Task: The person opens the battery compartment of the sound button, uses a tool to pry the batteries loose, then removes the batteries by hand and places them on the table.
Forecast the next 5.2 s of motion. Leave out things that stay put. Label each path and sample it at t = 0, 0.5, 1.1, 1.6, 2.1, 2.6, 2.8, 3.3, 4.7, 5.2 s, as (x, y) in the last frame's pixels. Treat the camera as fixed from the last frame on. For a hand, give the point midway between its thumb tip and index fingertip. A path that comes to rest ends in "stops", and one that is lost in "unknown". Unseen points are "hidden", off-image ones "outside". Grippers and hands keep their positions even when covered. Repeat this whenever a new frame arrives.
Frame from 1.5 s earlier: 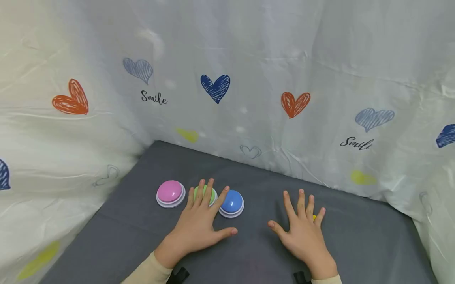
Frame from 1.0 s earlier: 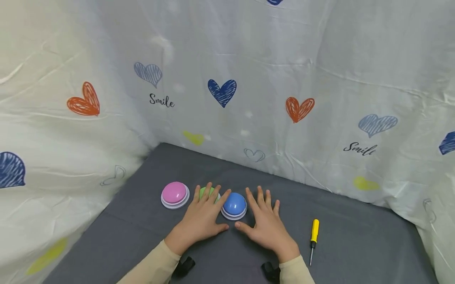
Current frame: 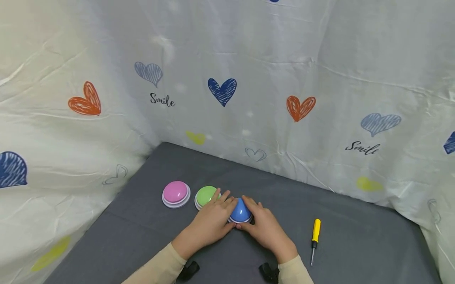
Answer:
blue sound button with white base: (240, 211) (255, 231) (254, 235) (252, 237) (248, 240) (249, 237) stops
left hand: (225, 209) (239, 229) (237, 234) (235, 227) (235, 224) (234, 224) (236, 232) stops
right hand: (225, 206) (239, 227) (241, 229) (248, 220) (242, 227) (243, 225) (244, 227) (242, 231) (239, 243) (236, 248)

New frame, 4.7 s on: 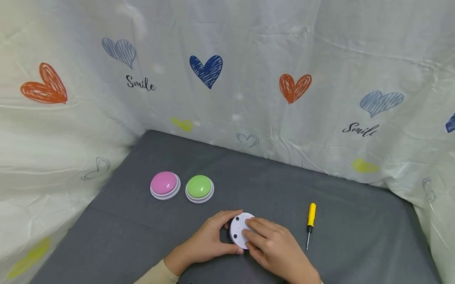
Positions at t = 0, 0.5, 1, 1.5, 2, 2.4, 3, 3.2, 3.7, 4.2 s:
white battery cover: hidden (246, 236) (244, 233) (244, 231) (254, 230) (256, 230) (318, 199) (341, 199) (356, 210) (357, 216)
right hand: (231, 235) (229, 240) (226, 237) (232, 234) (239, 228) (241, 227) (302, 200) (323, 199) (340, 208) (341, 214)

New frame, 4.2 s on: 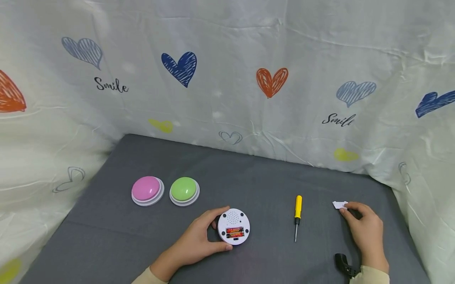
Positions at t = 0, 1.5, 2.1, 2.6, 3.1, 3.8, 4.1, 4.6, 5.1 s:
yellow-handled screwdriver: (297, 216) (297, 216) (298, 216) (286, 208) (271, 211) (258, 220) (261, 219) (266, 218) (266, 217)
right hand: (326, 205) (283, 200) (280, 205) (268, 199) (257, 204) (246, 216) (249, 214) (253, 212) (256, 210)

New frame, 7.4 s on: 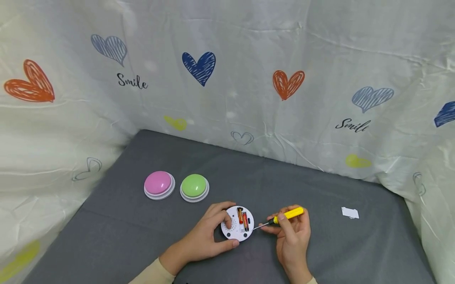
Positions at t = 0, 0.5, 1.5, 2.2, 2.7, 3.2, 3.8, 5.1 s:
yellow-handled screwdriver: (279, 219) (271, 224) (271, 230) (276, 229) (282, 225) (303, 209) (299, 220) (298, 221)
red and black battery: (240, 216) (242, 216) (242, 219) (242, 216) (242, 216) (244, 218) (245, 219) (248, 225)
left hand: (220, 233) (224, 229) (225, 232) (225, 231) (225, 228) (224, 225) (227, 226) (228, 230)
right hand: (268, 208) (259, 217) (257, 225) (262, 223) (269, 219) (289, 199) (282, 209) (235, 227)

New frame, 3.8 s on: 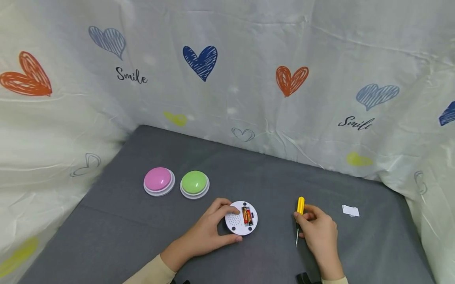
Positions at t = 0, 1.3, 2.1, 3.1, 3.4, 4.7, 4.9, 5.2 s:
red and black battery: (250, 216) (253, 224) (252, 224) (258, 223) (268, 220) (343, 213) (349, 214) (352, 215)
right hand: (283, 206) (235, 225) (235, 226) (239, 230) (248, 224) (322, 209) (329, 210) (333, 212)

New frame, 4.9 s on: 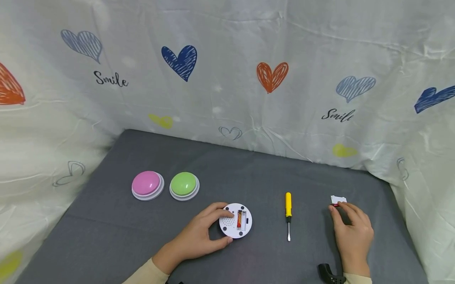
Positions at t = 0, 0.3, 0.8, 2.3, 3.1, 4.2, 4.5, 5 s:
right hand: (318, 202) (322, 204) (320, 206) (287, 198) (227, 212) (224, 213) stops

